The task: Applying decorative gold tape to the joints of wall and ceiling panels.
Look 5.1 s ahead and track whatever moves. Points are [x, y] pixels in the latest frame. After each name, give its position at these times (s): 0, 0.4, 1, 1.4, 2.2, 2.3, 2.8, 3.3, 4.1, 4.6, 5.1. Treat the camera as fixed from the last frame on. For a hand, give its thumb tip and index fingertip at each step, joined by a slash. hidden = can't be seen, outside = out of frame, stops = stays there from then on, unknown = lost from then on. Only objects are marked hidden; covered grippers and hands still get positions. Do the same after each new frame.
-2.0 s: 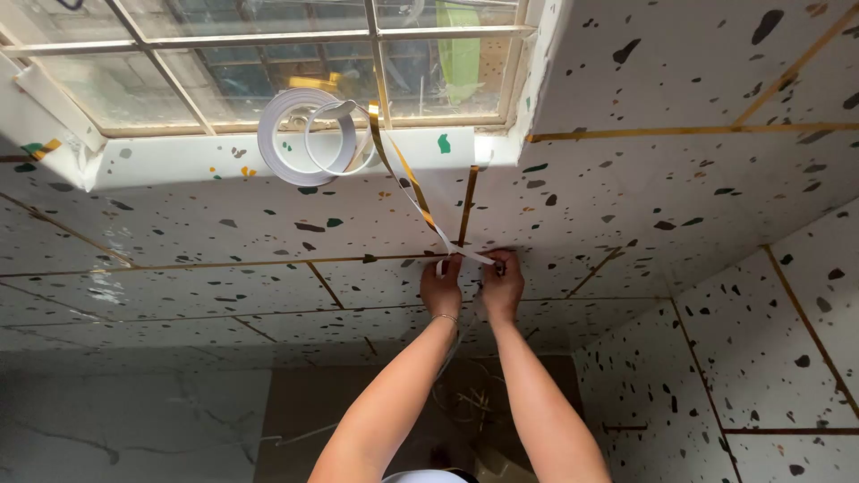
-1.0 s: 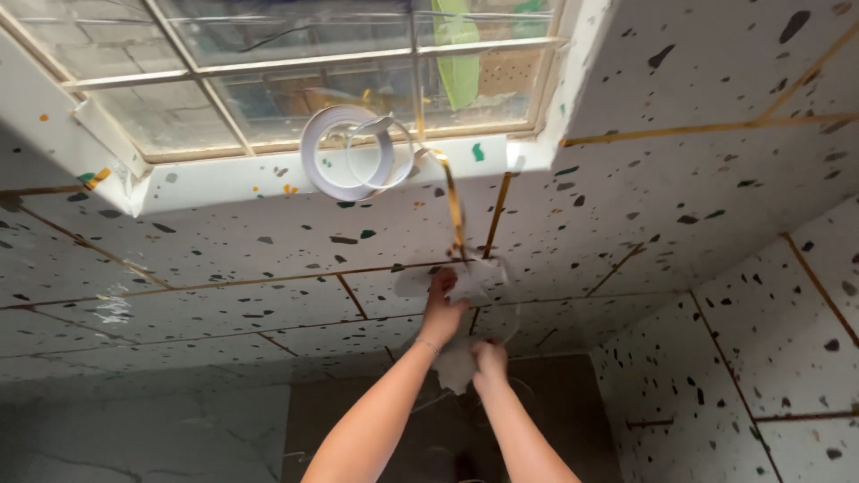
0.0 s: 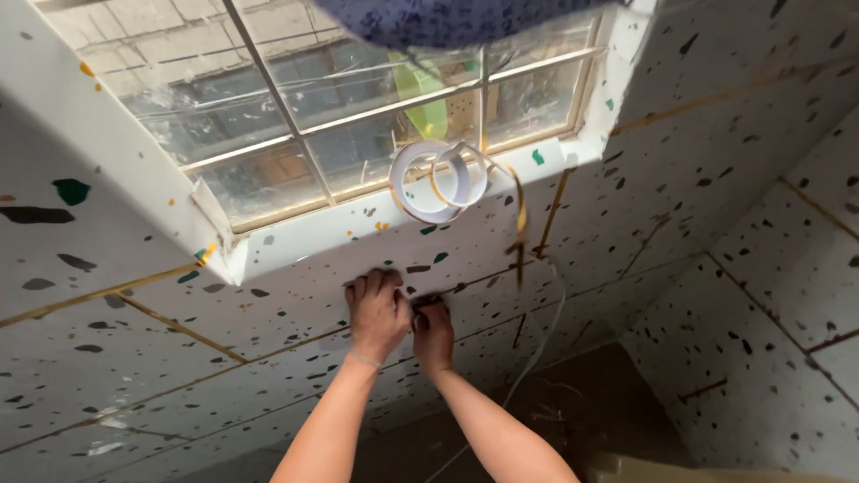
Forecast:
grey-white wiping cloth: [424, 309] [458, 302] [326, 345] [365, 345] [360, 335] [292, 361] [145, 274] [198, 338] [425, 312] [486, 301] [546, 378]
left hand: [398, 297]/[400, 284] [395, 305]/[401, 293] [127, 360]/[123, 351] [127, 364]/[119, 355] [123, 372]/[121, 354] [125, 370]/[125, 354] [138, 368]/[130, 353] [127, 371]/[122, 350] [309, 361]/[300, 356] [427, 291]/[423, 283] [454, 284]/[447, 263]
right hand: [420, 314]/[418, 309] [460, 299]/[453, 291] [328, 337]/[323, 341] [365, 320]/[371, 316] [262, 377]/[264, 366] [265, 378]/[265, 367] [142, 288]/[121, 274] [196, 344]/[179, 336] [449, 283]/[448, 289] [502, 275]/[502, 271] [560, 352]/[560, 342]

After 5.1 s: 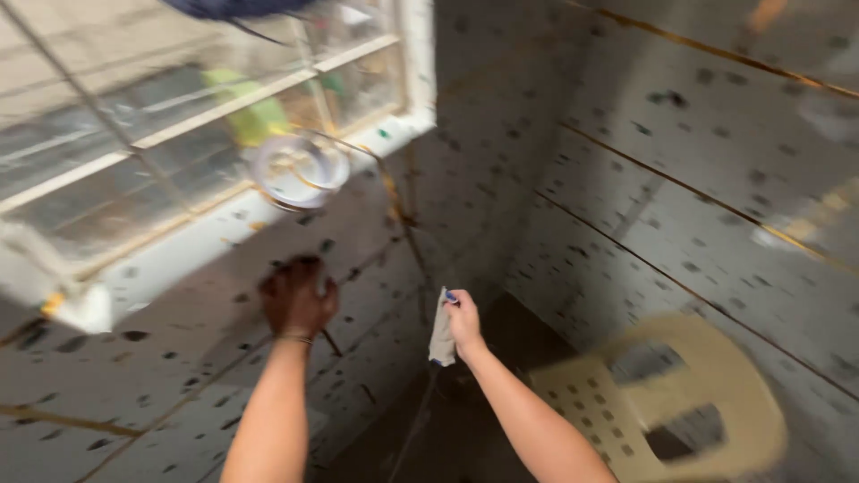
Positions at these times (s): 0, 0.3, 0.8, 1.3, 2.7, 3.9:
grey-white wiping cloth: [442, 331] [567, 398] [691, 474] outside outside [427, 305]
beige plastic chair: [651, 409] [651, 409] [602, 408] [599, 444] outside [371, 411]
left hand: [328, 280]/[315, 263] [418, 323]/[412, 312] [561, 426]/[554, 404] outside/[552, 481] [466, 454]/[421, 443] [330, 282]/[327, 295]
right hand: [445, 304]/[442, 297] [581, 354]/[579, 357] [703, 424]/[721, 415] [672, 464]/[667, 468] [455, 467]/[442, 458] [391, 297]/[378, 298]

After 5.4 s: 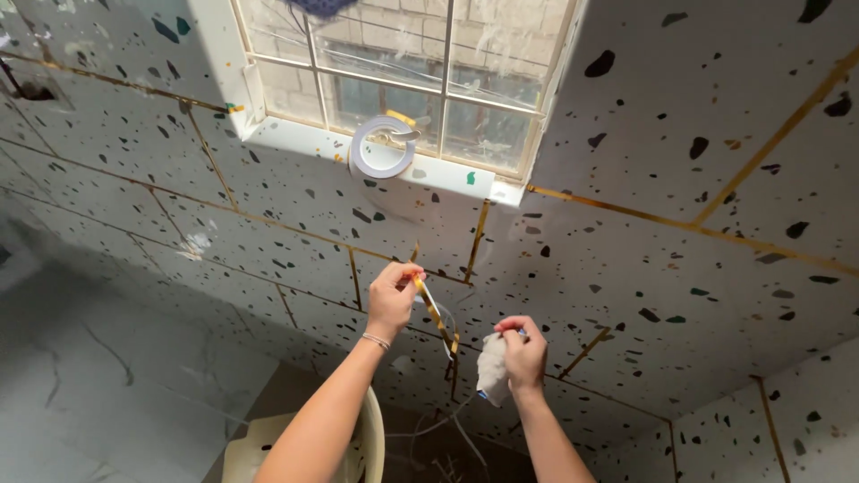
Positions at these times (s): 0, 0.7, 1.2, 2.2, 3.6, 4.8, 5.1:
grey-white wiping cloth: [493, 369] [441, 367] [499, 396] [513, 390] [469, 356] [416, 189] [424, 202]
thin roll of gold tape: [438, 319] [391, 318] [463, 330] [473, 364] [429, 308] [408, 141] [409, 150]
left hand: [422, 274]/[420, 271] [368, 307]/[370, 299] [457, 316]/[465, 306] [426, 306]/[416, 318] [422, 302]/[434, 301] [371, 296]/[362, 264] [363, 298]/[363, 270]
right hand: [508, 329]/[503, 326] [436, 319]/[434, 312] [494, 347]/[497, 341] [500, 332]/[495, 338] [434, 313]/[437, 314] [421, 127]/[424, 131] [418, 150]/[423, 160]

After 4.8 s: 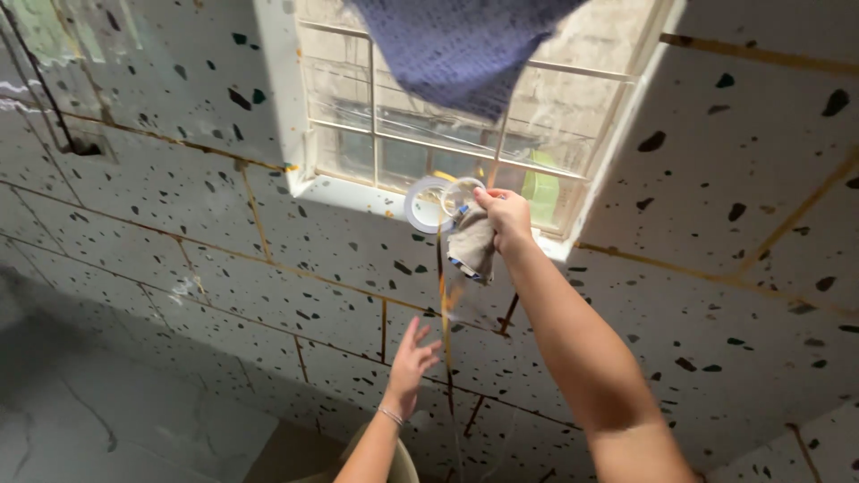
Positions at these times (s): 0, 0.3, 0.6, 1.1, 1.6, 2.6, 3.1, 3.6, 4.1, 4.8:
grey-white wiping cloth: [471, 244] [475, 256] [499, 291] [544, 424] [549, 432] [514, 405] [567, 480] outside outside outside
thin roll of gold tape: [463, 200] [460, 208] [455, 216] [463, 215] stops
gold tape strip with white backing: [452, 293] [445, 284] [467, 324] [481, 334] [524, 330] [491, 363] [494, 365] [554, 395] [608, 419] [615, 418]
left hand: [428, 350]/[414, 317] [420, 352]/[415, 323] [436, 365]/[435, 338] [469, 380]/[460, 362] [515, 379]/[517, 377] [499, 414]/[509, 407] [504, 412]/[501, 387] [613, 430]/[618, 416] outside [630, 434]/[653, 455]
right hand: [477, 187]/[477, 191] [470, 207]/[473, 217] [483, 225]/[496, 234] [554, 385]/[544, 368] [544, 389]/[540, 367] [520, 355]/[523, 359] [558, 422]/[560, 420] outside outside outside/[699, 482]

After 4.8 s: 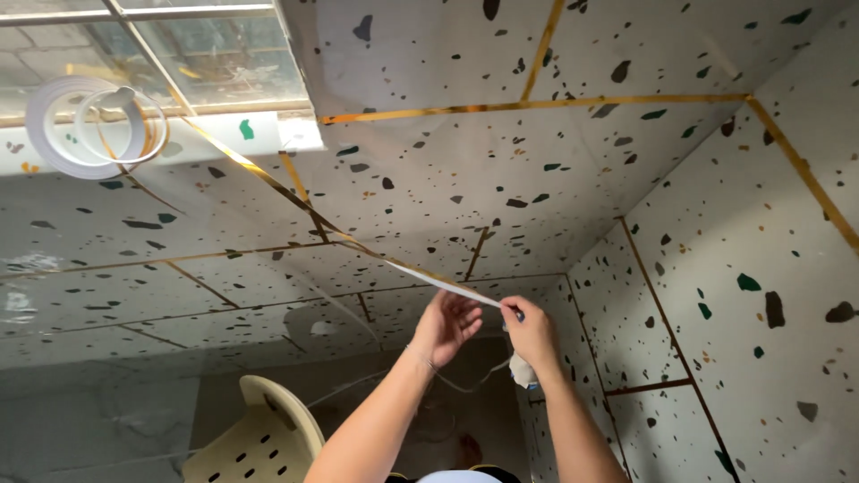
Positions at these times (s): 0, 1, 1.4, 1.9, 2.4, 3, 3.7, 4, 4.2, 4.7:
grey-white wiping cloth: [522, 369] [515, 364] [512, 357] [503, 343] [505, 274] [504, 268] [509, 275] [510, 278] [511, 280] [448, 322]
gold tape strip with white backing: [429, 278] [411, 274] [403, 289] [396, 284] [395, 241] [406, 237] [412, 233] [417, 231] [409, 230] [375, 235]
left hand: [446, 286]/[468, 295] [447, 286]/[441, 290] [454, 303]/[462, 303] [459, 299]/[470, 297] [465, 296]/[466, 287] [459, 295]/[461, 287] [457, 293]/[457, 286] [422, 257]/[413, 247] [410, 247]/[399, 230] [376, 239]/[361, 225]
right hand: [504, 307]/[505, 302] [506, 309]/[507, 304] [503, 297]/[496, 303] [484, 295]/[485, 293] [487, 233]/[491, 231] [489, 226]/[495, 231] [489, 225]/[500, 229] [494, 225]/[515, 224] [539, 246]/[545, 247] [467, 314]/[460, 309]

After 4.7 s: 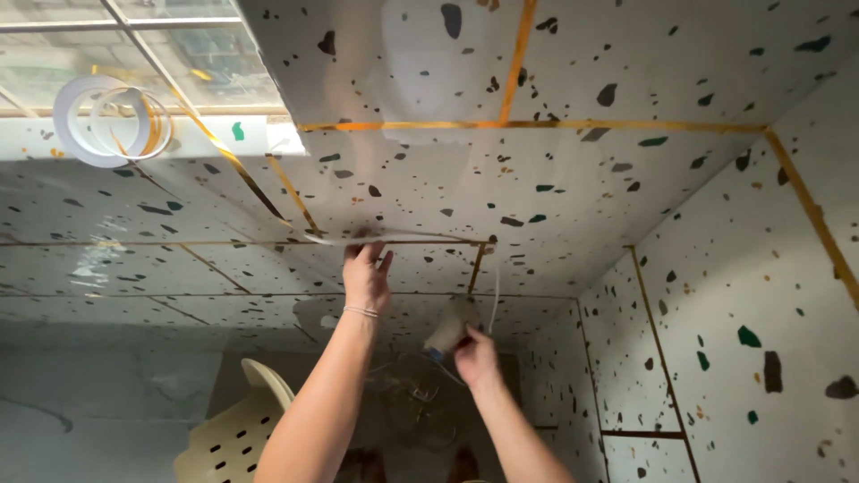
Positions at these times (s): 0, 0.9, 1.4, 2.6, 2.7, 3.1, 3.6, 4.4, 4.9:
grey-white wiping cloth: [450, 330] [361, 248] [427, 244] [459, 350] [474, 345] hidden hidden hidden [574, 352]
gold tape strip with white backing: [376, 239] [383, 161] [378, 160] [396, 192] [410, 217] [394, 248] [427, 256] [451, 278] [458, 275]
left hand: [376, 242]/[364, 228] [391, 183]/[400, 176] [378, 186]/[389, 176] [390, 193]/[400, 179] [432, 239]/[436, 199] [464, 265]/[482, 265] [515, 271]/[511, 257] [573, 297]/[578, 299] [578, 287]/[586, 290]
right hand: [469, 325]/[464, 318] [337, 239]/[349, 238] [415, 236]/[415, 250] [470, 322]/[464, 311] [497, 315]/[486, 315] [528, 274]/[537, 253] [585, 293]/[585, 293] [592, 413]/[604, 416] [587, 325]/[598, 309]

